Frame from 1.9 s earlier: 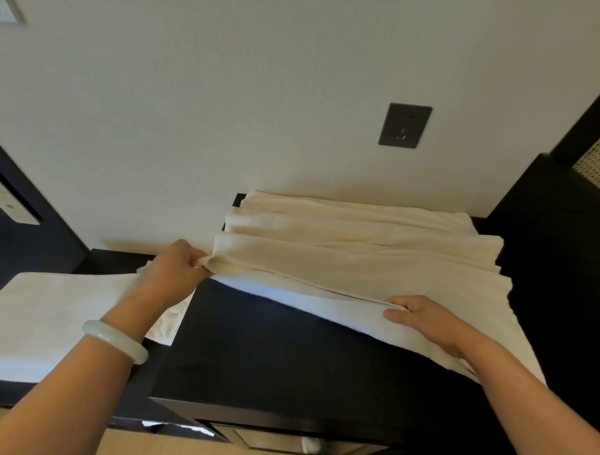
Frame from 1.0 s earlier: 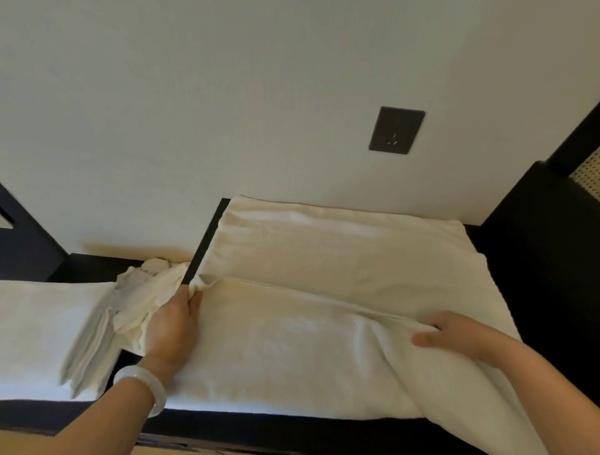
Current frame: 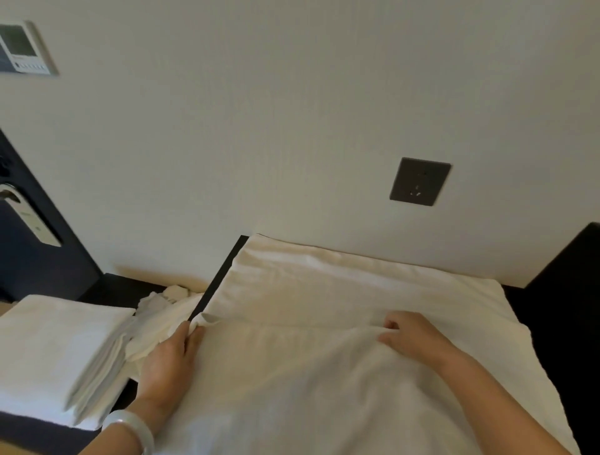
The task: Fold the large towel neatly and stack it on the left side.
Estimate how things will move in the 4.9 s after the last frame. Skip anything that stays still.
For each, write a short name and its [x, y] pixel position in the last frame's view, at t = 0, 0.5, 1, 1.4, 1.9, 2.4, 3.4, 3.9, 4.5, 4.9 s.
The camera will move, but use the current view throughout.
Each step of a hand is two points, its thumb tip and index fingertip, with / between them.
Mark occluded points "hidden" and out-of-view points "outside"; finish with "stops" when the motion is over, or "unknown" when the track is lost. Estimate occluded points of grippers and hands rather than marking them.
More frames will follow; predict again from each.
large white towel: [347, 356] [339, 315] [341, 337] [325, 339] [332, 330] [333, 331] [328, 317] [263, 321] [262, 308] [275, 302]
left hand: [200, 327]/[198, 348] [243, 259]/[233, 271] [222, 298]/[217, 312] [203, 277]/[208, 292] [225, 268]/[219, 283] [226, 265]/[221, 278] [229, 263]/[222, 272] [226, 268]/[223, 273] [223, 267]/[219, 269] [217, 266]/[218, 272]
right hand: [378, 339]/[389, 340] [383, 278]/[390, 284] [382, 307]/[388, 317] [394, 303]/[398, 307] [387, 291]/[392, 295] [386, 282]/[393, 287] [291, 300]/[303, 283] [235, 266]/[233, 264] [227, 270]/[226, 260] [230, 271]/[227, 266]

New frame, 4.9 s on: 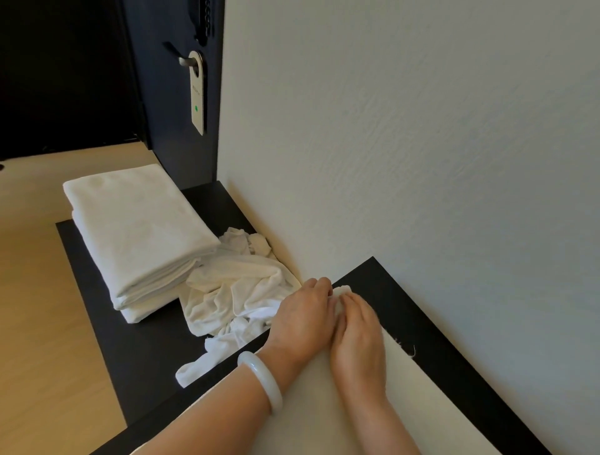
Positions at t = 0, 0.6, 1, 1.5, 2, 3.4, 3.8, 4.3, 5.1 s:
large white towel: [384, 413] outside outside outside outside outside outside outside outside
left hand: [335, 290]/[329, 293] [274, 343]/[258, 353] [250, 354]/[231, 351] [191, 412]/[166, 421] outside/[248, 400] outside/[167, 432] outside outside outside
right hand: [345, 308]/[342, 292] [323, 307]/[343, 278] [283, 322]/[310, 291] [283, 323]/[309, 294] [284, 321]/[308, 293] outside outside outside outside

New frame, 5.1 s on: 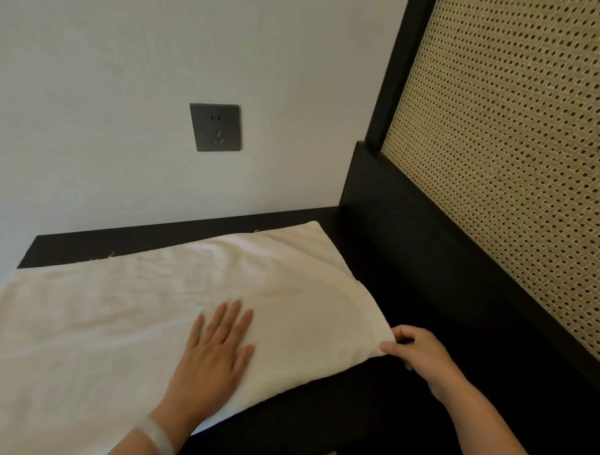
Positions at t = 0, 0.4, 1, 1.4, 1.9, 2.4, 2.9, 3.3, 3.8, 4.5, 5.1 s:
large white towel: [192, 324] [188, 323] [194, 325] [206, 311] [196, 305] [198, 307] [204, 295] [207, 297] [208, 300] [208, 299] [200, 320]
left hand: [247, 345]/[245, 313] [246, 345]/[245, 314] [239, 355]/[240, 330] [251, 291]/[243, 280] [254, 265]/[256, 242] [256, 275]/[259, 265] [266, 242]/[264, 223] [262, 270]/[260, 247] [246, 243]/[241, 234] [241, 244]/[239, 229] [219, 254]/[207, 237]
right hand: [379, 344]/[379, 340] [392, 324]/[391, 335] [368, 335]/[371, 335] [333, 260]/[335, 254] [285, 299]/[270, 291] [288, 282]/[271, 259] [307, 240]/[312, 231] [319, 231]/[322, 228] [310, 225]/[304, 218] [319, 228]/[319, 220] [298, 234]/[301, 220]

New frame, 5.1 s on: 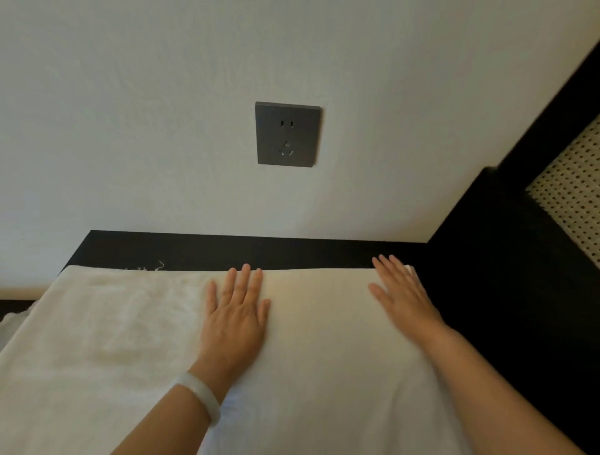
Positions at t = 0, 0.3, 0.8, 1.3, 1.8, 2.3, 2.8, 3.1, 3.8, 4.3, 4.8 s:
left hand: [264, 299]/[255, 267] [264, 300]/[255, 266] [323, 368]/[323, 332] [318, 364]/[318, 328] outside/[313, 412] [245, 423]/[260, 363] [255, 359]/[269, 323] [215, 299]/[216, 275] [74, 346]/[81, 310] outside [56, 326]/[55, 301]
right hand: [370, 284]/[374, 259] [326, 317]/[336, 286] [336, 371]/[345, 339] [345, 418]/[358, 376] [329, 440]/[339, 398] [267, 409]/[280, 359] [270, 349]/[275, 301] [313, 292]/[322, 262] [196, 361]/[219, 325] [143, 426]/[180, 381] [154, 342]/[185, 291]

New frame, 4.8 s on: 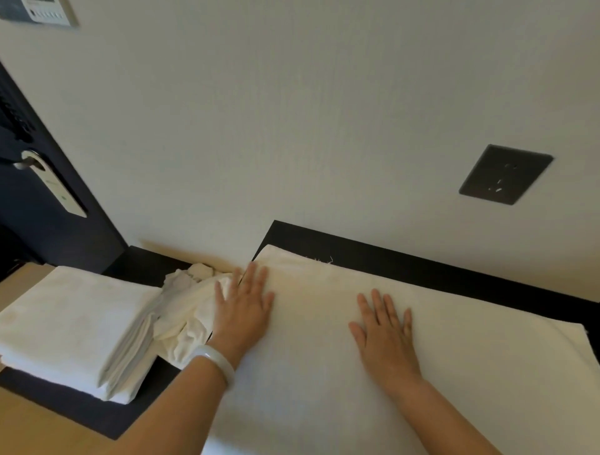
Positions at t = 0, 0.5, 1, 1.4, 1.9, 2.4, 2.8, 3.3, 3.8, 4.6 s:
large white towel: [398, 366] [398, 366] [398, 366] [398, 366] [378, 366] [397, 389] [332, 369] [324, 365] [352, 387] [335, 371]
left hand: [269, 289]/[262, 270] [272, 252]/[261, 234] [363, 314]/[349, 299] [427, 389]/[422, 354] [427, 386]/[422, 351] [435, 399]/[422, 349] [368, 360]/[364, 352] [404, 397]/[377, 374] [488, 394]/[457, 340] outside/[375, 391]
right hand: [359, 324]/[363, 289] [348, 295]/[355, 273] [472, 321]/[477, 300] [529, 396]/[531, 367] outside outside [398, 390]/[394, 365] [359, 329]/[392, 297] [457, 284]/[463, 269] [413, 359]/[436, 326]

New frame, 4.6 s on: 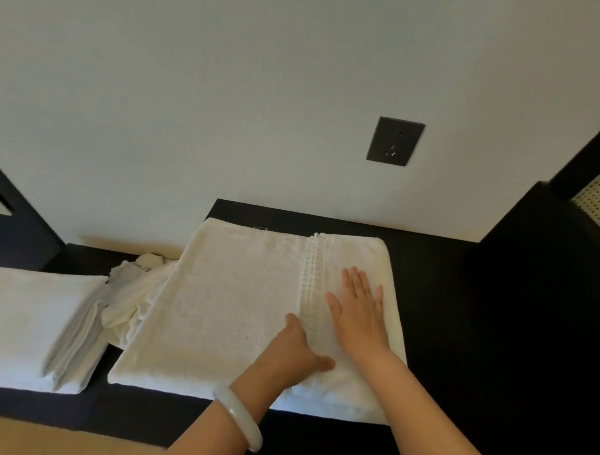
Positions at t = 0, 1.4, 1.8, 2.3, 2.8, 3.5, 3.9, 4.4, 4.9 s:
left hand: [335, 360]/[305, 320] [308, 360]/[292, 374] [341, 331]/[339, 298] [349, 283]/[344, 257] [347, 282]/[338, 255] [346, 281]/[339, 255] [347, 281]/[338, 254] [342, 280]/[337, 256] [354, 328]/[351, 294]
right hand: [333, 290]/[351, 264] [346, 347]/[368, 314] [356, 339]/[364, 307] [360, 289]/[368, 268] [354, 251]/[365, 237] [358, 251]/[379, 238] [356, 251]/[369, 238] [360, 282]/[376, 262] [363, 310]/[373, 287]

